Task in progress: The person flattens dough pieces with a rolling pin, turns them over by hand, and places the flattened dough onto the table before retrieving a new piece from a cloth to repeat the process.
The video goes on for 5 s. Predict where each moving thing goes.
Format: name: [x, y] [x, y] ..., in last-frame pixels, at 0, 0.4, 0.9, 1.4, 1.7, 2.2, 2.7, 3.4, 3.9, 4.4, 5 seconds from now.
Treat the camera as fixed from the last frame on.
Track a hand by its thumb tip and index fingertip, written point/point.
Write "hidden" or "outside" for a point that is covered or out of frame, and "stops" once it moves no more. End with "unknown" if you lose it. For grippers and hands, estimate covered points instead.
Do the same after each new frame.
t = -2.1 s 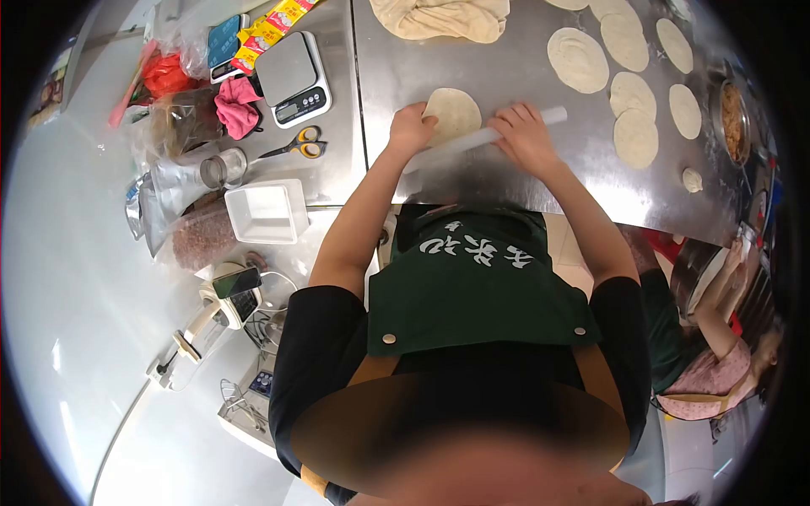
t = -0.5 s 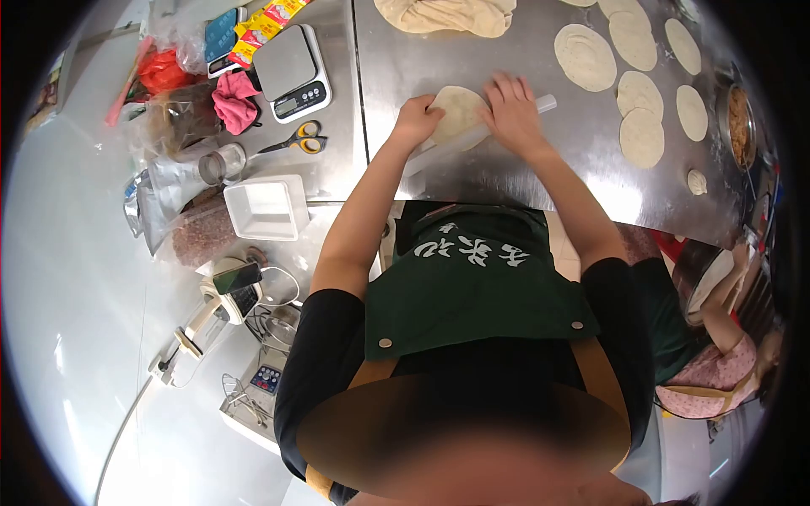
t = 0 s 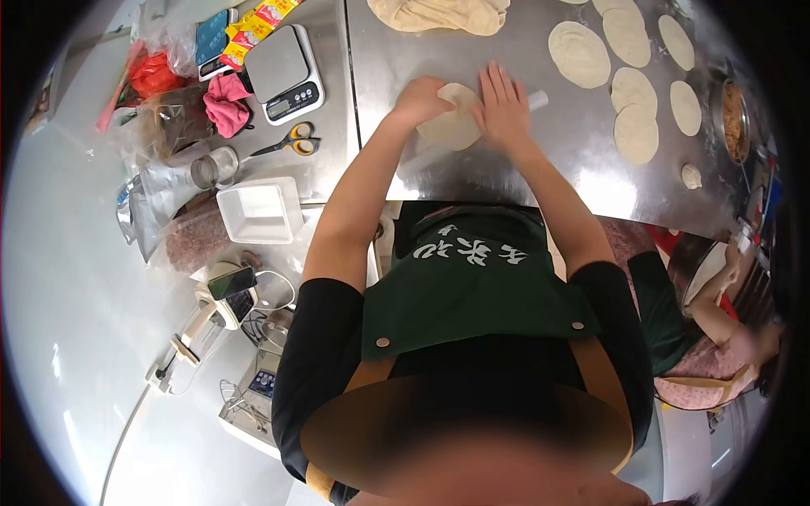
white rolling pin: [473, 129] [487, 165] [478, 143] [487, 154] [494, 170] [481, 142] [490, 152] [476, 131] [475, 121] [500, 168] [484, 139]
round dough wrapper: [451, 118] [460, 119] [456, 116] [460, 121] [469, 121] [462, 118] [468, 122] [459, 116] [457, 116] [471, 113] [459, 110]
left hand: [449, 104]/[447, 94] [442, 118]/[435, 107] [435, 113]/[436, 104] [455, 116]/[452, 102] [450, 120]/[443, 110] [444, 112]/[444, 104] [462, 114]/[455, 105] [436, 114]/[434, 109] [449, 104]/[445, 96] [451, 115]/[449, 102] [446, 103]/[443, 92]
right hand: [475, 104]/[485, 70] [519, 166]/[517, 150] [483, 118]/[493, 93] [501, 154]/[502, 127] [529, 171]/[527, 155] [493, 117]/[500, 90] [502, 151]/[507, 122] [484, 113]/[488, 90] [471, 83]/[479, 50] [533, 169]/[531, 153] [495, 115]/[500, 86]

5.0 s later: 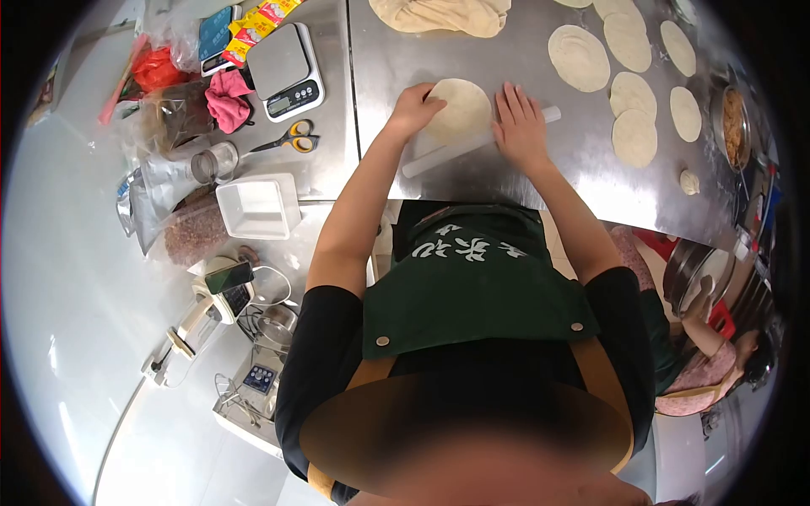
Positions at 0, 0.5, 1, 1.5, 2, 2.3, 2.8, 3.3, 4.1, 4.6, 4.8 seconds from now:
white rolling pin: [481, 140] [490, 151] [488, 135] [479, 137] [492, 149] [501, 164] [484, 137] [484, 139] [483, 140] [483, 143] [495, 170]
round dough wrapper: [457, 111] [465, 119] [457, 113] [456, 111] [461, 118] [470, 122] [460, 114] [462, 118] [463, 120] [462, 122] [473, 131]
left hand: [444, 104]/[441, 93] [457, 119]/[457, 106] [434, 117]/[434, 101] [442, 91]/[442, 88] [461, 114]/[455, 102] [451, 118]/[447, 107] [442, 103]/[445, 101] [456, 106]/[451, 100] [444, 116]/[443, 112] [454, 112]/[452, 104] [468, 131]/[465, 116]
right hand: [493, 117]/[498, 88] [509, 154]/[509, 129] [510, 137]/[505, 121] [494, 109]/[497, 83] [511, 150]/[509, 126] [529, 162]/[527, 147] [499, 120]/[507, 96] [494, 125]/[500, 92] [493, 118]/[502, 94] [492, 114]/[499, 83] [521, 171]/[519, 150]

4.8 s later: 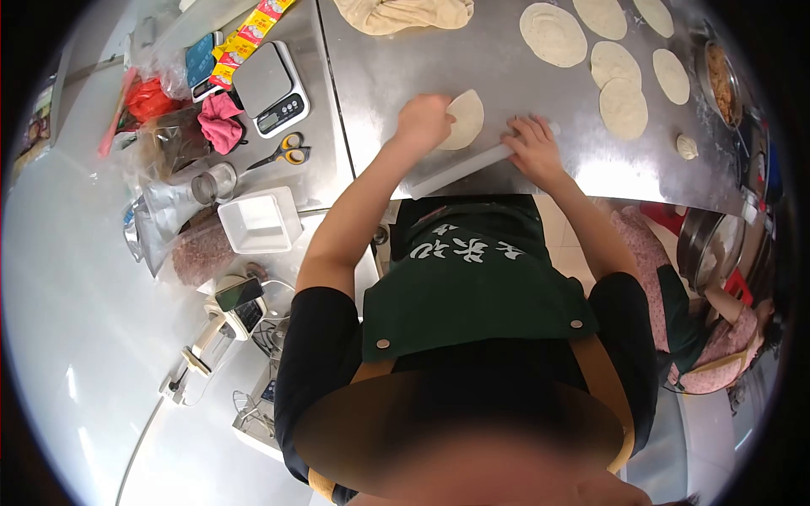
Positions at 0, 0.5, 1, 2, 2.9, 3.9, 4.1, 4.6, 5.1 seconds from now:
white rolling pin: [485, 158] [468, 125] [462, 113] [463, 127] [487, 161] [458, 114] [472, 141] [474, 136] [465, 136]
round dough wrapper: [456, 121] [445, 111] [445, 112] [444, 109] [461, 119] [444, 110] [446, 109] [444, 115] [442, 118]
left hand: [450, 122]/[445, 108] [424, 107]/[422, 96] [432, 94]/[430, 88] [419, 110]/[418, 100] [446, 112]/[441, 102] [430, 91]/[429, 86] [435, 99]/[430, 90] [415, 128]/[416, 110] [426, 104]/[425, 98]
right hand: [512, 157]/[505, 135] [493, 124]/[489, 107] [461, 67]/[466, 38] [479, 118]/[481, 99] [514, 160]/[510, 144] [451, 70]/[458, 40] [485, 133]/[488, 104] [499, 139]/[496, 120] [474, 112]/[481, 83]

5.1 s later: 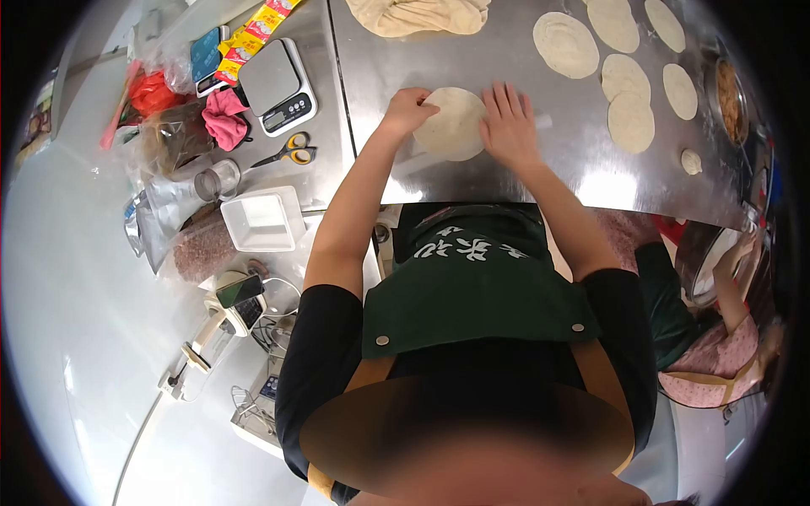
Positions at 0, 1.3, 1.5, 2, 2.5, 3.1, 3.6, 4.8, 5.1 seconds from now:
white rolling pin: [473, 144] [540, 206] [528, 212] [565, 217] [585, 214] [608, 214] [563, 183] [551, 161] [538, 162]
round dough wrapper: [451, 124] [495, 66] [500, 67] [516, 87] [530, 97] [565, 118] stops
cream cloth: [419, 14] [419, 14] [419, 14] [419, 14] [419, 14] [419, 14] outside [355, 14] [355, 14]
left hand: [435, 110]/[435, 103] [464, 58]/[456, 56] [477, 61]/[466, 56] [501, 101]/[492, 98] [532, 116]/[523, 108] [521, 112]/[518, 108] outside outside outside
right hand: [483, 120]/[491, 92] [555, 226]/[567, 217] [535, 237]/[549, 230] [570, 239]/[584, 233] [591, 235]/[604, 229] [611, 243]/[621, 243] [560, 210]/[570, 210] [554, 191]/[564, 192] [550, 193]/[562, 191]

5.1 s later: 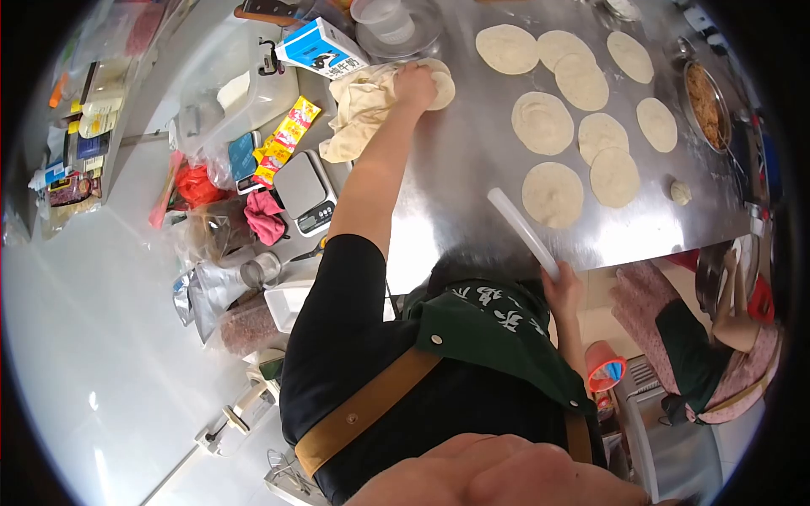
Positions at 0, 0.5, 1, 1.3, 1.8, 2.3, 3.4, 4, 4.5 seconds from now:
white rolling pin: [532, 242] [535, 230] [473, 228] [460, 216] [459, 217] [467, 230] [452, 214] [474, 224] [445, 208]
round dough wrapper: [435, 87] [454, 187] [446, 207] [442, 207] [440, 207] [441, 214] [427, 211] stops
left hand: [431, 80]/[426, 69] [437, 182]/[435, 178] [435, 205]/[429, 195] [431, 206]/[426, 197] [432, 202]/[427, 191] [434, 208]/[430, 200] [413, 207]/[409, 198] [414, 216]/[409, 210] [412, 224]/[407, 220]
right hand: [545, 268]/[556, 264] [541, 261]/[553, 256] [493, 222]/[486, 211] [473, 214]/[468, 197] [456, 193]/[453, 169] [477, 233]/[470, 215] [437, 189]/[427, 166] [484, 225]/[471, 216] [437, 205]/[430, 188]

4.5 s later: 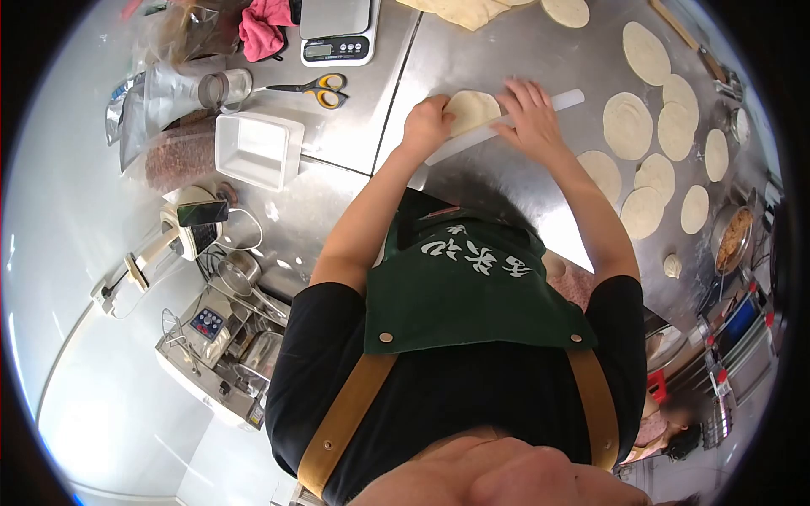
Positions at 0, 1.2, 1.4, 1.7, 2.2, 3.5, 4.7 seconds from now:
white rolling pin: [504, 124] [517, 144] [499, 126] [497, 123] [489, 120] [501, 127] [524, 226]
round dough wrapper: [471, 116] [468, 110] [465, 111] [463, 110] [462, 107] [473, 111] [497, 137]
left hand: [450, 115]/[446, 107] [447, 112]/[441, 105] [444, 113]/[437, 104] [447, 110]/[442, 99] [460, 93]/[455, 82] [465, 106]/[465, 91] [500, 141]/[498, 132]
right hand: [497, 116]/[502, 95] [521, 153]/[519, 139] [504, 136]/[500, 118] [493, 99]/[501, 76] [486, 87]/[498, 59] [502, 106]/[507, 79] [532, 239]/[542, 230]

